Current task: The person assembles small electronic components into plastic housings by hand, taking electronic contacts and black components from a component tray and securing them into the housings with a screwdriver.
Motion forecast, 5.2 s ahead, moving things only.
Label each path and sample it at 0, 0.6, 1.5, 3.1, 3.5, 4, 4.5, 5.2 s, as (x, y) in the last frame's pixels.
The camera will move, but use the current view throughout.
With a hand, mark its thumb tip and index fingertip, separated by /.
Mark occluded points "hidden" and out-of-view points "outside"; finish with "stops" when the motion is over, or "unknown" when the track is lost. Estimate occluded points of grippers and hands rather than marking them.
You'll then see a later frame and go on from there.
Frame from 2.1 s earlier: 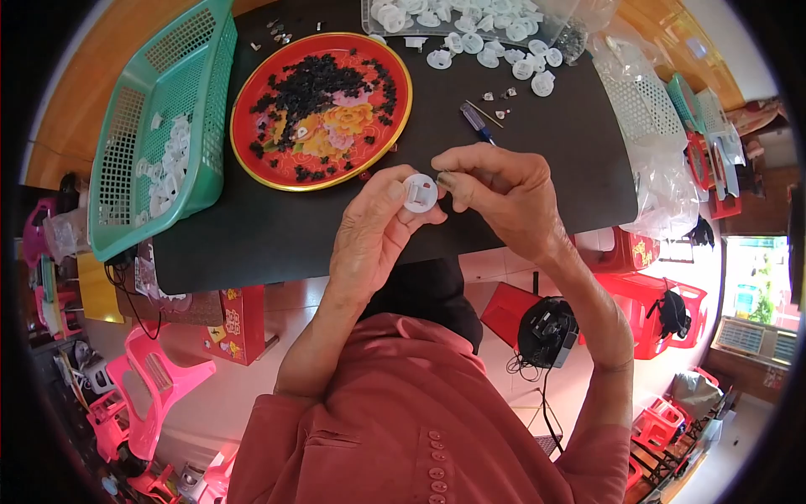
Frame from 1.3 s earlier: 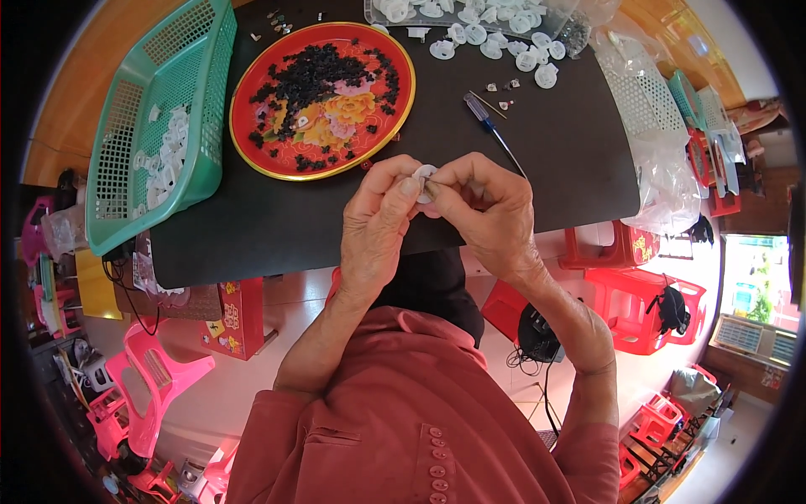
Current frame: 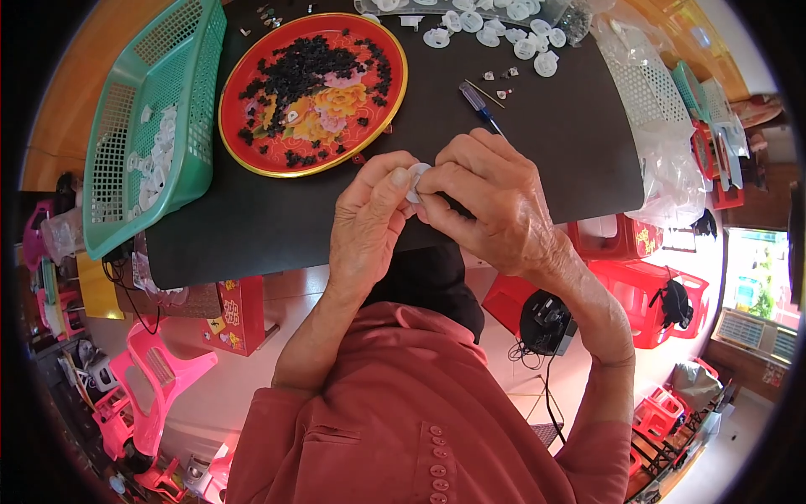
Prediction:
left hand: (393, 171)/(413, 158) (377, 160)/(416, 160) (387, 161)/(427, 172) (387, 163)/(433, 168) (380, 163)/(423, 164) (385, 163)/(429, 165) (383, 163)/(426, 165) (378, 161)/(420, 164)
right hand: (435, 195)/(442, 188) (443, 174)/(429, 165) (436, 193)/(433, 179) (444, 190)/(428, 177) (440, 196)/(426, 181) (445, 181)/(432, 172) (444, 186)/(433, 175) (505, 133)/(502, 113)

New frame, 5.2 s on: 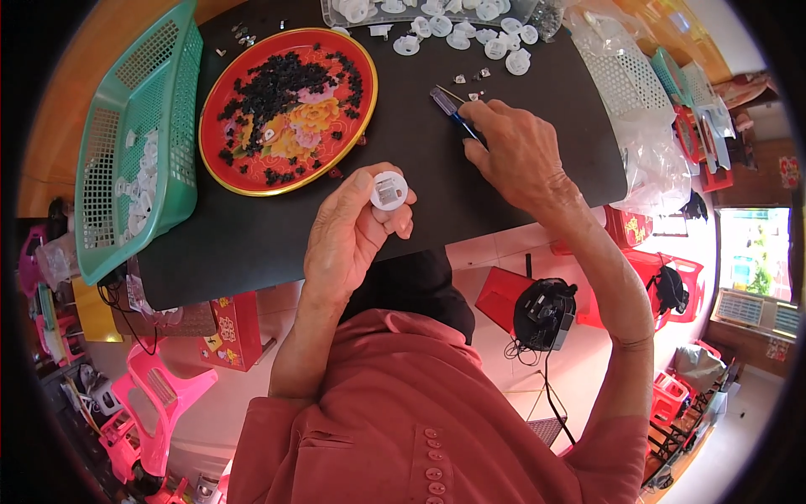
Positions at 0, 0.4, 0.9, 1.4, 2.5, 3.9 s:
blue and clear handled screwdriver: (456, 117) (466, 108) (481, 147) (481, 163) (478, 169) (463, 233)
right hand: (479, 135)/(475, 115) (483, 131)/(480, 116) (462, 143)/(432, 159) (447, 163)/(430, 142) (438, 174)/(431, 147) (426, 210)/(414, 209)

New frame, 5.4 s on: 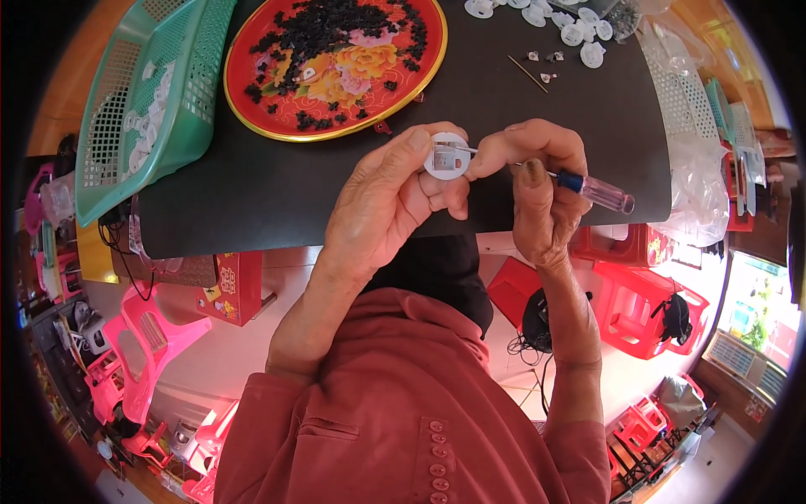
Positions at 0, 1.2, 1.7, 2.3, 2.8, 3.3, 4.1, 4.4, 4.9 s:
blue and clear handled screwdriver: (568, 180) (551, 204) (540, 213) (573, 172) (552, 191) (561, 189) (565, 185) (556, 190) (557, 191)
right hand: (528, 162)/(518, 132) (498, 169)/(477, 173) (487, 171)/(472, 173) (538, 154)/(522, 134) (508, 166)/(488, 159) (520, 161)/(503, 139) (526, 160)/(506, 140) (517, 166)/(497, 149) (512, 161)/(494, 154)

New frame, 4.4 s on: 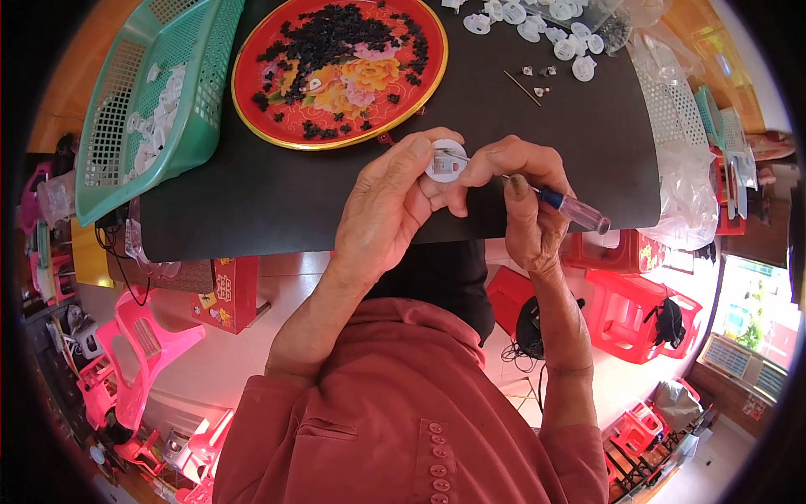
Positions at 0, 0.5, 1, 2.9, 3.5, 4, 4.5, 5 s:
round white plastic housing: (445, 161) (448, 164) (448, 165) (443, 159) (456, 166) (464, 174) (472, 181) (472, 180)
blue and clear handled screwdriver: (549, 198) (549, 198) (552, 193) (580, 100) (547, 104) (525, 86) (489, 61) (489, 61)
left hand: (412, 138)/(457, 142) (418, 142)/(461, 148) (418, 142)/(463, 150) (413, 138)/(458, 145) (425, 144)/(469, 152) (434, 151)/(477, 161) (446, 160)/(487, 170) (447, 158)/(489, 169)
right hand: (513, 176)/(494, 160) (508, 171)/(491, 165) (515, 170)/(498, 162) (561, 110)/(544, 104) (559, 125)/(563, 113) (454, 76)/(446, 63) (368, 115)/(360, 109) (356, 115)/(347, 110)

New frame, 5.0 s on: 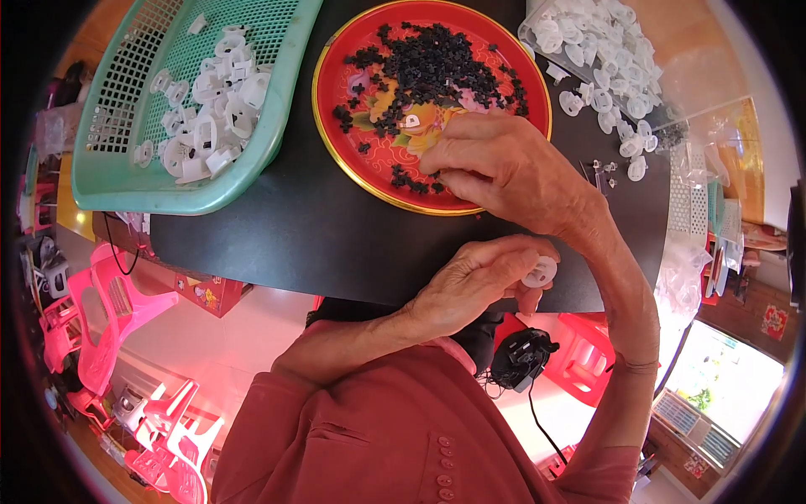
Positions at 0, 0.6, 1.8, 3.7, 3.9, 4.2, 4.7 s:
right hand: (453, 173)/(446, 166) (480, 138)/(482, 131) (461, 162)/(453, 154) (473, 161)/(465, 153) (468, 170)/(458, 162) stops

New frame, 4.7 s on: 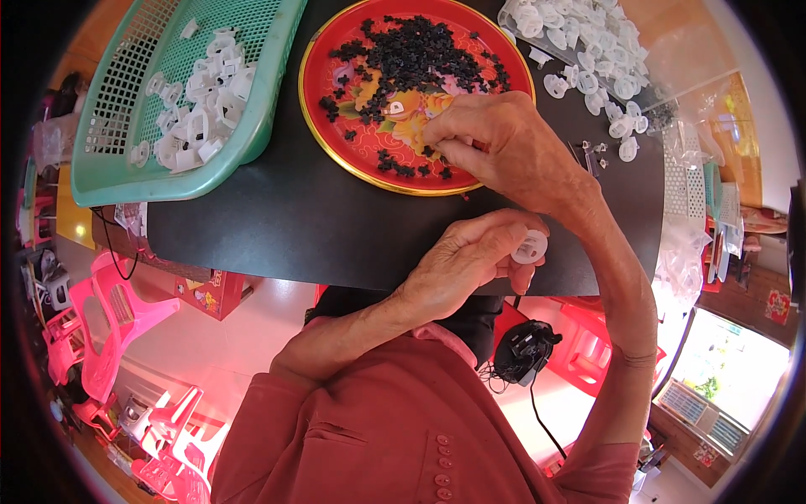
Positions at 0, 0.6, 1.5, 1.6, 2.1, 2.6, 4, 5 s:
round white plastic housing: (530, 246) (530, 247) (526, 238) (527, 238) (525, 236) (514, 227) stops
small black component: (428, 151) hidden hidden hidden (429, 145) (475, 129) (528, 214) (523, 224)
right hand: (449, 150)/(443, 144) (440, 154)/(444, 150) (437, 150)/(440, 145) (438, 149)/(443, 145) (440, 148)/(444, 140) (491, 141)/(486, 128) (535, 222)/(533, 215) (532, 228)/(528, 223)

